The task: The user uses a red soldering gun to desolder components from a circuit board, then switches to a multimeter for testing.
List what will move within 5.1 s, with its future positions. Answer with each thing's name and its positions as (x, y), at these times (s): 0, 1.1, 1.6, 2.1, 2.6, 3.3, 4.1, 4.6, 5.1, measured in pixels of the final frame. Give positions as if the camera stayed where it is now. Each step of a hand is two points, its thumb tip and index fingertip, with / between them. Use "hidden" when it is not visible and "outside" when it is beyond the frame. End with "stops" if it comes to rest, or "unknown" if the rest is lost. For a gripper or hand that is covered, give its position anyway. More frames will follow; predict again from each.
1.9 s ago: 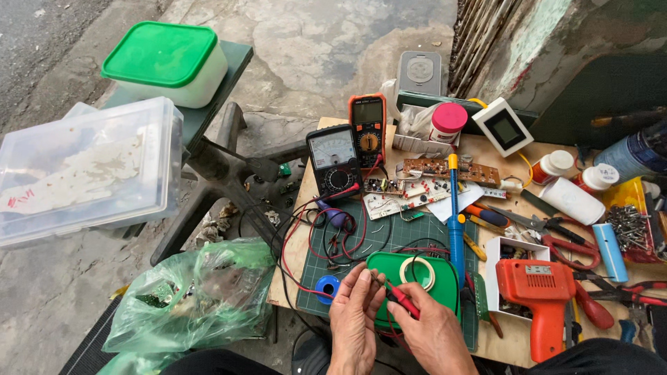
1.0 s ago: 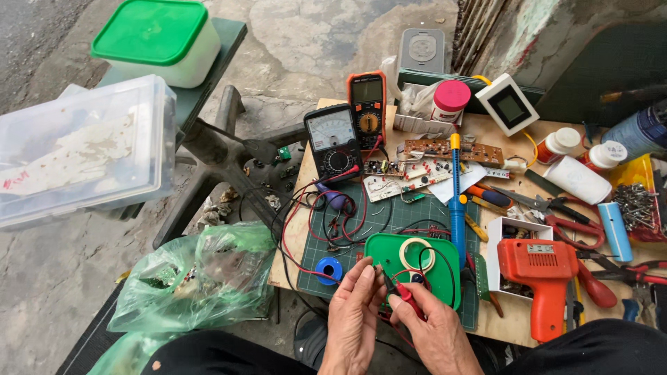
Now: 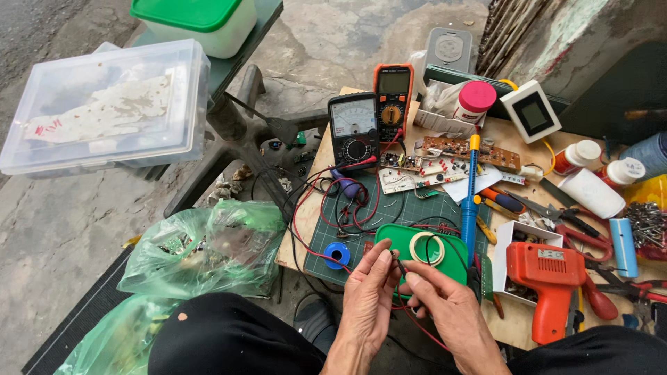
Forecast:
red multimeter probe: hidden (421, 277) (429, 281) (430, 283) (431, 286) (419, 276) (419, 275) (426, 302) (417, 287)
black multimeter probe: (404, 271) (429, 277) (426, 269) (423, 269) (423, 275) (434, 277) (434, 279) (435, 257) (419, 279)
small electronic component: (394, 258) (400, 252) (405, 252) (409, 257) (407, 259) (408, 257) (410, 258) (401, 260) (393, 261)
left hand: (387, 256)/(388, 242) (392, 258)/(391, 241) (396, 258)/(396, 241) (402, 262)/(402, 245) (400, 256)/(401, 246) (400, 255)/(400, 243) (405, 256)/(402, 243) (395, 255)/(391, 246) (389, 258)/(386, 251)
right hand: (410, 278)/(403, 264) (406, 276)/(406, 246) (411, 274)/(410, 250) (415, 269)/(415, 254) (409, 274)/(410, 257) (406, 275)/(417, 266) (405, 278)/(420, 268) (434, 265)/(425, 249) (402, 287)/(407, 263)

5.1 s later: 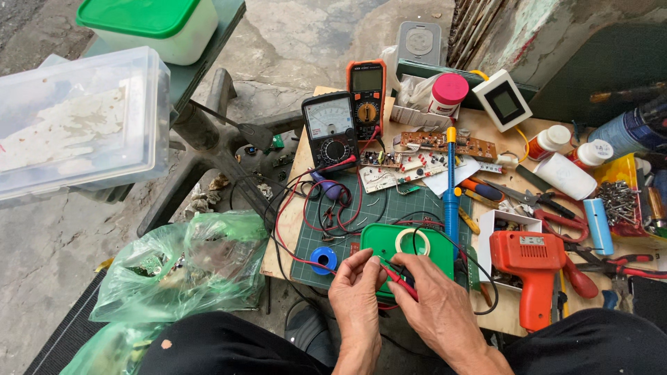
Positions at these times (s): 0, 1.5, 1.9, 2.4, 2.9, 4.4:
red multimeter probe: (404, 285) (420, 285) (426, 286) (428, 285) (429, 287) (428, 291)
black multimeter probe: (406, 277) (421, 275) (424, 274) (424, 275) (425, 276) (419, 280)
small electronic component: (379, 261) (386, 252) (391, 256) (391, 256) (394, 259) (396, 265)
left hand: (375, 259)/(371, 252) (380, 260)/(376, 243) (382, 259)/(382, 244) (383, 259)/(381, 242) (385, 260)/(384, 243) (388, 263)/(391, 252)
right hand: (390, 287)/(393, 263) (400, 278)/(402, 253) (406, 275)/(407, 256) (402, 274)/(404, 254) (405, 273)/(402, 257) (405, 276)/(404, 261)

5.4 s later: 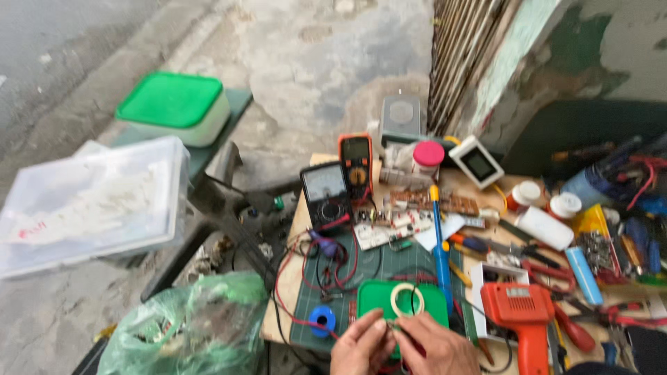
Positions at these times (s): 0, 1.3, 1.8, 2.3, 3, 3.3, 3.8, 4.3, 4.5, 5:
red multimeter probe: hidden hidden (412, 345) (419, 357) (430, 374) outside (427, 373) (423, 371) (430, 373) (424, 367)
black multimeter probe: (411, 340) (405, 334) (408, 338) (413, 338) (422, 351) (422, 352) (413, 337) (405, 336) (405, 343) (405, 342)
right hand: (400, 332)/(396, 316) (394, 329)/(392, 318) (393, 333)/(390, 323) (391, 334)/(386, 329) (399, 329)/(392, 324) (401, 328)/(392, 328) (391, 332)/(386, 322) (406, 320)/(397, 315) (405, 323)/(399, 317) (384, 341)/(384, 326)

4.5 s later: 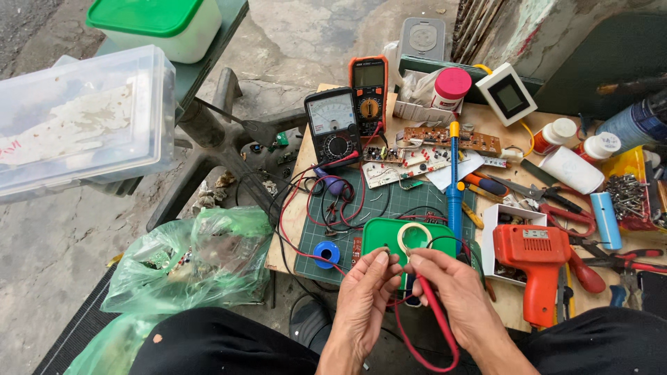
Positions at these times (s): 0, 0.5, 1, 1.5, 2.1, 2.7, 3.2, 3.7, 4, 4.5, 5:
red multimeter probe: (435, 307) (429, 302) (424, 296) (418, 290) hidden hidden hidden (407, 303) (409, 299) (388, 266) (397, 272)
black multimeter probe: (411, 279) (411, 278) (412, 275) (410, 277) (411, 276) (421, 282) (425, 282) (439, 274) (440, 274) (412, 279) (419, 287)
small electronic component: (386, 250) (383, 256) (386, 257) (384, 256) (388, 258) (390, 260) (395, 263) (389, 257) (387, 258) (386, 255) (384, 251)
left hand: (384, 257)/(386, 251) (378, 261)/(381, 253) (383, 264)/(385, 254) (384, 264)/(385, 257) (384, 265)/(386, 258) (387, 266)/(390, 260) (391, 268)/(396, 261) (385, 263)/(388, 256) (386, 265)/(389, 260) (379, 262)/(381, 262) (376, 254)/(378, 248)
right hand: (413, 260)/(406, 255) (389, 276)/(390, 263) (391, 276)/(391, 263) (390, 281)/(392, 267) (393, 280)/(394, 267) (397, 275)/(400, 267) (405, 273)/(406, 268) (414, 262)/(407, 258) (414, 259)/(411, 257) (390, 274)/(386, 271) (397, 282)/(394, 261)

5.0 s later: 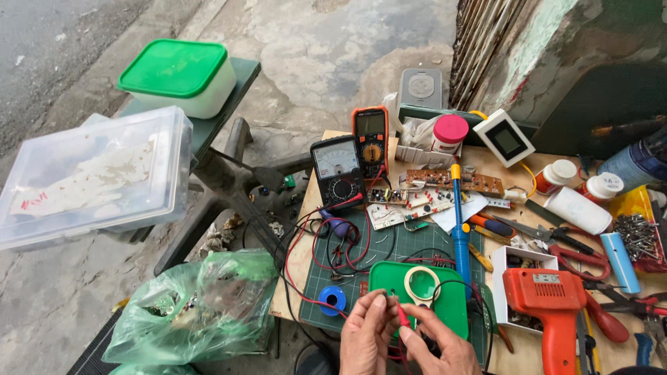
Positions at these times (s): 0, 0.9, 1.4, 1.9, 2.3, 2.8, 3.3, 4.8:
red multimeter probe: (403, 319) (411, 324) (421, 327) (418, 324) (412, 329) stops
black multimeter probe: (426, 335) (429, 335) (434, 339) (442, 341) (434, 344) stops
small electronic component: (390, 296) (404, 302) (398, 300) (392, 297) (394, 300) stops
left hand: (381, 299)/(383, 292) (400, 304)/(402, 294) (415, 312)/(415, 298) (383, 300)/(390, 297) (388, 304)/(394, 300) (390, 307)/(393, 303) (391, 308)/(393, 306) (393, 310)/(397, 302)
right hand: (403, 330)/(400, 307) (410, 330)/(399, 313) (417, 333)/(411, 310) (417, 330)/(409, 312) (411, 335)/(400, 306) stops

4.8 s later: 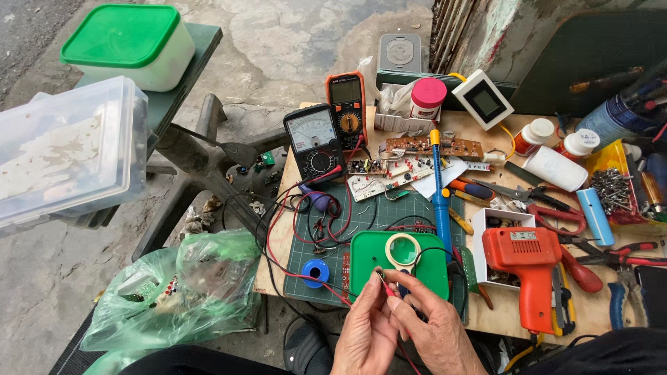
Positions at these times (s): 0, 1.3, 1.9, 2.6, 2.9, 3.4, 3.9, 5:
red multimeter probe: (394, 295) (409, 320) (408, 323) (409, 322) (407, 321) (391, 352) stops
black multimeter probe: (417, 309) (423, 304) (422, 306) (423, 308) (428, 312) (434, 308) (426, 305) (436, 296)
small electronic component: (377, 271) (380, 269) (377, 270) (378, 273) (377, 274) (366, 269) (391, 279) hidden
left hand: (375, 280)/(379, 272) (377, 279)/(382, 270) (374, 280)/(380, 269) (374, 279)/(383, 274) (374, 279)/(381, 274) (366, 274)/(370, 270) (385, 284)/(392, 272) (364, 301)/(374, 315)
right hand: (392, 301)/(381, 273) (399, 297)/(382, 274) (396, 299)/(378, 275) (397, 300)/(381, 283) (404, 298)/(390, 280) (410, 290)/(397, 283) (401, 298)/(393, 278) (415, 287)/(404, 271)

